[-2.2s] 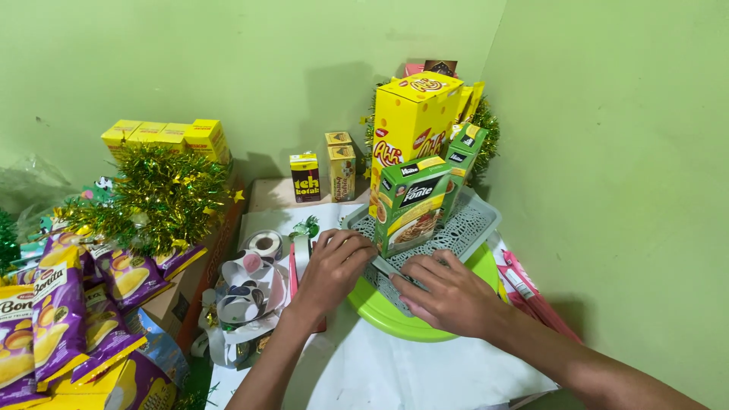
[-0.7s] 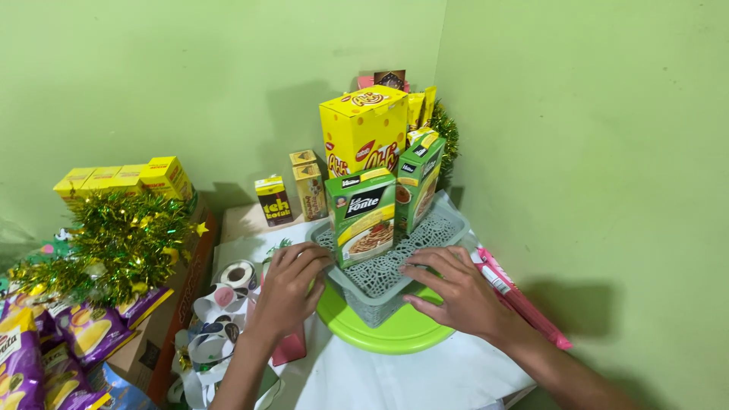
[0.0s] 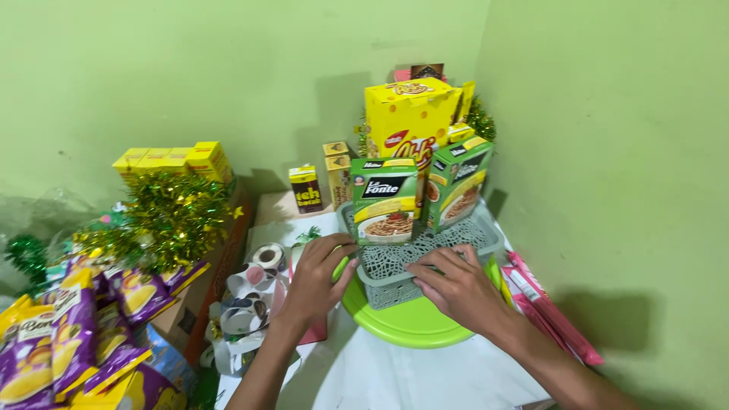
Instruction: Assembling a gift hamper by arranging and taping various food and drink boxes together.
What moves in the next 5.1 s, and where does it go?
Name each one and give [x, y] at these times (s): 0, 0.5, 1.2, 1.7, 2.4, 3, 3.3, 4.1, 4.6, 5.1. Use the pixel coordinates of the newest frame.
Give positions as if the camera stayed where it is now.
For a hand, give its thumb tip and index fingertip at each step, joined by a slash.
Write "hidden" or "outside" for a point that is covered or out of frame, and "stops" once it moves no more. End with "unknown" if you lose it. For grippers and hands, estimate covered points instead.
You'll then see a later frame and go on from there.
Teh Kotak drink carton: [305, 190] [305, 190] [305, 190] [305, 190] [299, 192] [254, 155] [240, 168] [422, 219] stops
left hand: [357, 260]/[357, 250] [365, 283]/[362, 267] [338, 271]/[350, 255] [295, 207]/[300, 192] [300, 185]/[294, 163] [252, 149]/[241, 130] [232, 156]/[229, 120] [402, 228]/[396, 212] [404, 224]/[397, 208] [402, 245]/[394, 226]
right hand: [417, 278]/[409, 273] [415, 286]/[406, 268] [425, 287]/[417, 269] [428, 290]/[418, 264] [293, 220]/[277, 196] [254, 180]/[267, 133] [255, 180]/[264, 139] [429, 236]/[450, 203] [433, 234]/[449, 209] [435, 253]/[447, 222]

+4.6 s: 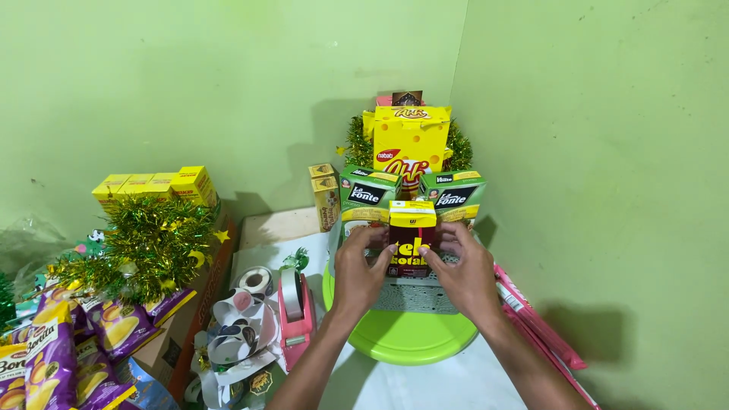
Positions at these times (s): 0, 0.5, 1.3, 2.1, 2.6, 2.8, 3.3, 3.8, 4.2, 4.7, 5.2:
strip of clear tape: hidden hidden hidden hidden hidden hidden hidden hidden [295, 324] [300, 357] [296, 364]
left hand: [393, 243]/[386, 227] [390, 262]/[382, 244] [390, 265]/[382, 247] [388, 267]/[382, 253] [299, 306]/[302, 292] [276, 313]/[281, 311] [291, 320]/[295, 330] [292, 325]/[292, 324] [297, 328]/[298, 329] [301, 354]/[298, 367] [297, 359]/[298, 368]
right hand: [420, 251]/[434, 227] [422, 269]/[432, 239] [423, 271]/[434, 245] [427, 273]/[430, 264] [438, 294]/[440, 287] [382, 332]/[381, 329] [297, 368]/[308, 325] [308, 361]/[305, 331] [308, 360]/[307, 331] [309, 359]/[309, 330] [295, 370]/[295, 381]

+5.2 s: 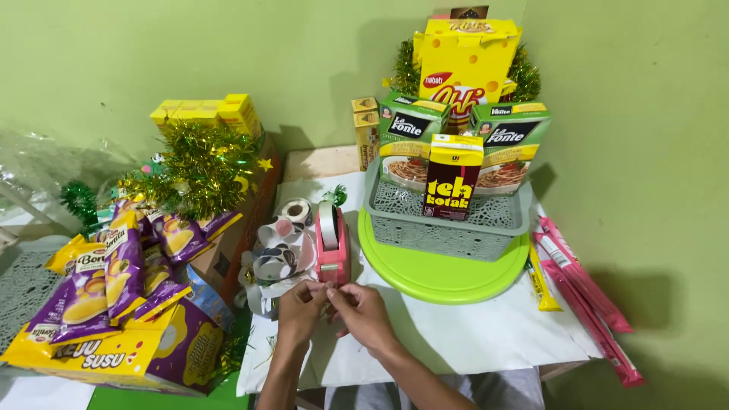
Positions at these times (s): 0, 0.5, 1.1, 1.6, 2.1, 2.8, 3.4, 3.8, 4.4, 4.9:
strip of clear tape: [329, 287] [330, 296] [335, 289] [325, 293] [376, 289] [433, 263] [438, 249] [437, 243] [471, 222] [478, 214]
left hand: [331, 284]/[331, 292] [325, 283]/[322, 288] [334, 277]/[311, 281] [325, 281]/[316, 284] [378, 279]/[365, 278] [435, 252]/[420, 253] [444, 236]/[426, 239] [444, 226]/[430, 233] [471, 209]/[462, 208] [471, 206]/[480, 203]
right hand: [328, 292]/[327, 302] [332, 299]/[330, 305] [333, 298]/[332, 305] [323, 304]/[325, 312] [374, 298]/[377, 303] [430, 274]/[433, 284] [433, 262]/[435, 268] [432, 259]/[433, 263] [480, 238]/[478, 229] [480, 229]/[487, 214]

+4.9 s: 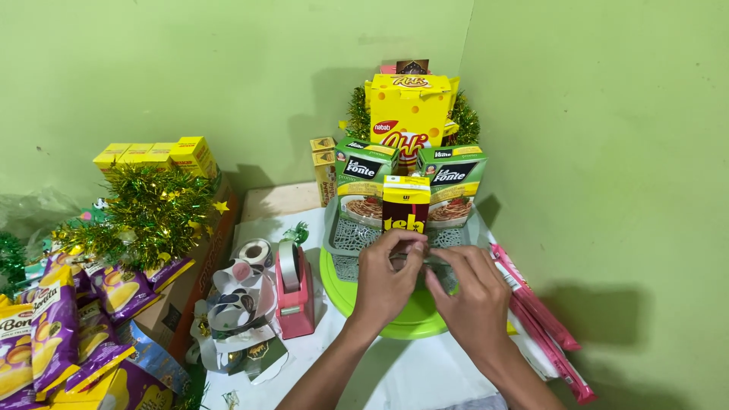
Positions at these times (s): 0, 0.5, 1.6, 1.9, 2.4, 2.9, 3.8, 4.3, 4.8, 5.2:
strip of clear tape: [427, 252] [423, 252] [391, 251] stops
left hand: [420, 245]/[428, 241] [412, 257]/[416, 249] [367, 263]/[374, 266] [383, 262]/[391, 266] [387, 260]/[394, 265] [391, 261]/[394, 268] [398, 263]/[397, 266] [398, 259]/[391, 271] [395, 256]/[396, 267] [390, 256]/[395, 260]
right hand: [431, 266]/[435, 251] [434, 253]/[431, 235] [412, 245]/[403, 238] [410, 245]/[401, 238] stops

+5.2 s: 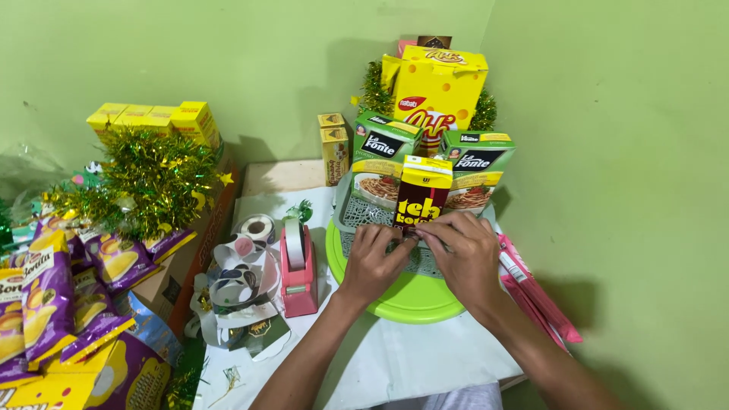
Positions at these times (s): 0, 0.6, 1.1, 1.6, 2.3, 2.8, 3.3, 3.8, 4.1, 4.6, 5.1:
right hand: [425, 230]/[418, 228] [415, 226]/[407, 224] [414, 230]/[408, 228] [417, 230]/[409, 226] [421, 225]/[437, 208] [411, 222]/[466, 175] [406, 221]/[460, 155] [414, 230]/[461, 161] [414, 229]/[461, 158] [420, 235]/[459, 162] [426, 240]/[472, 170]

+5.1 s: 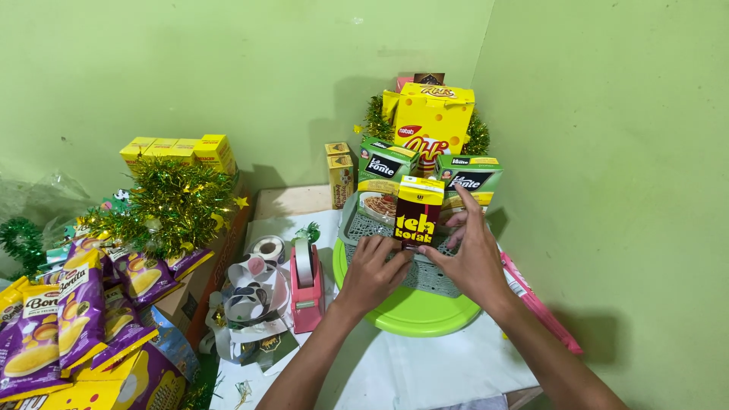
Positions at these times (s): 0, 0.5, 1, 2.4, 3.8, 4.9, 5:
left hand: [406, 256]/[407, 259] [400, 255]/[400, 260] [394, 263]/[396, 259] [300, 284]/[304, 293] [306, 316]/[307, 325] [309, 312]/[300, 328] [308, 312]/[298, 329]
right hand: [423, 251]/[462, 186] [416, 262]/[414, 259] [411, 259]/[408, 257] [312, 319]/[312, 296] [311, 321]/[312, 299] [310, 326]/[307, 334] [311, 326]/[307, 335]

